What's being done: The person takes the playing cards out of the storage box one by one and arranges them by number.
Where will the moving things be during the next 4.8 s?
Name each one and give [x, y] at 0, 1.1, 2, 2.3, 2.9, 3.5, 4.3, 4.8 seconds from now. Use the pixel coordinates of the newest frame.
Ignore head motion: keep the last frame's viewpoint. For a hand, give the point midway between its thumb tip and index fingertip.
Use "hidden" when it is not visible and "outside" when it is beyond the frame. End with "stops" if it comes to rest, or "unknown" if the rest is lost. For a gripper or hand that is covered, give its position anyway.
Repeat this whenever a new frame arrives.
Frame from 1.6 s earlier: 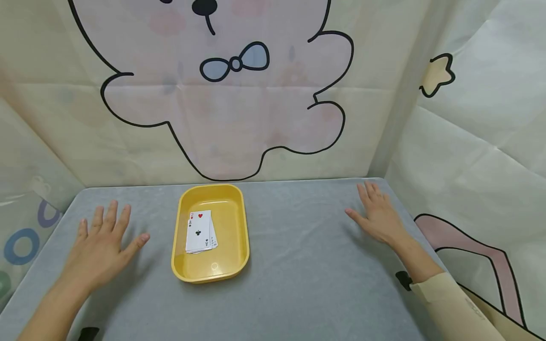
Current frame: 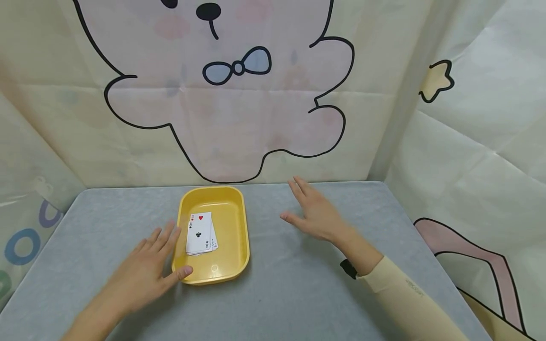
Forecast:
right hand: [289, 198] [236, 200] [202, 210] [197, 217] [194, 230] [193, 238] stops

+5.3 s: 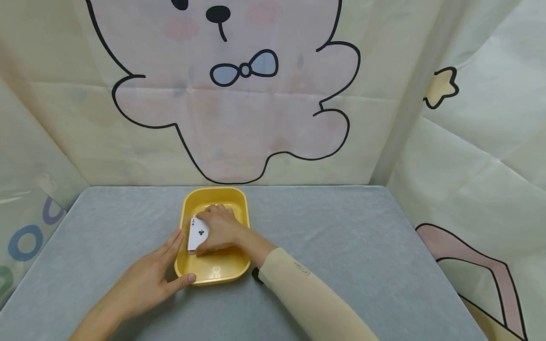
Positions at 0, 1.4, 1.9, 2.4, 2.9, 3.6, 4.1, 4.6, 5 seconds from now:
ace of clubs playing card: [201, 233] [219, 216] [235, 209] [251, 202] [264, 201] [269, 211] stops
right hand: [197, 236] [216, 219] [230, 211] [248, 204] [261, 201] [268, 212] [269, 214] [268, 213] [268, 202]

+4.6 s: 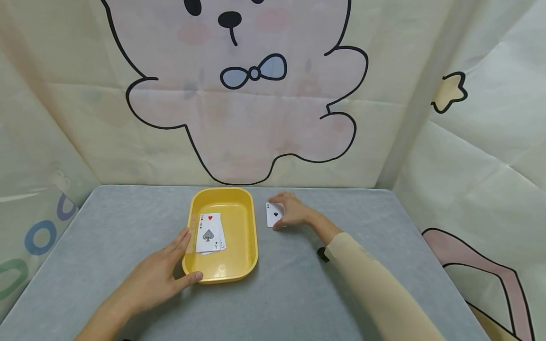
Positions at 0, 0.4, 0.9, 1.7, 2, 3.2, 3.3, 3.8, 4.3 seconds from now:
right hand: [274, 214] [275, 203] [261, 204] [230, 209] [219, 214] [204, 235] stops

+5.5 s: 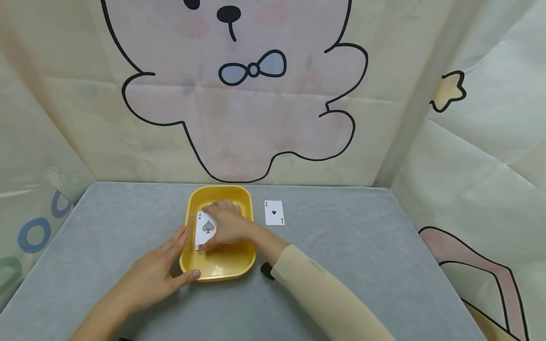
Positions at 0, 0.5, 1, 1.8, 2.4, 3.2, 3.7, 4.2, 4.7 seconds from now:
ace of spades playing card: [208, 227] [216, 222] [222, 214] [245, 205] [261, 204] [282, 202] [291, 203] [294, 207] [295, 209]
right hand: [204, 230] [211, 223] [217, 216] [240, 207] [257, 205] [279, 203] [290, 205] [294, 208] [295, 211]

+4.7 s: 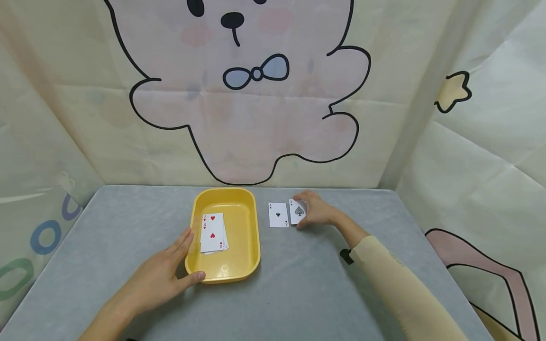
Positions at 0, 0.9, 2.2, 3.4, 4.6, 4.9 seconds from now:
right hand: [299, 214] [300, 216] [280, 192] [234, 202] [208, 230] [207, 235]

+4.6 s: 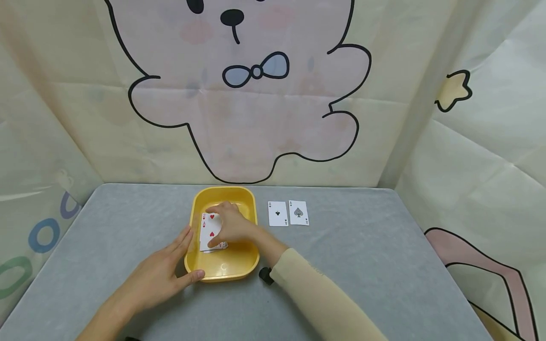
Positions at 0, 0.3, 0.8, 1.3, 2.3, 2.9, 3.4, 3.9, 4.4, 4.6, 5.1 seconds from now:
ace of hearts playing card: [212, 234] [212, 234] [211, 235] [212, 235] [211, 233] [214, 226] [222, 221] [237, 214] [256, 208] [265, 207] [287, 206]
right hand: [208, 229] [207, 233] [208, 237] [209, 237] [209, 235] [212, 228] [219, 223] [235, 215] [253, 209] [263, 208] [285, 206]

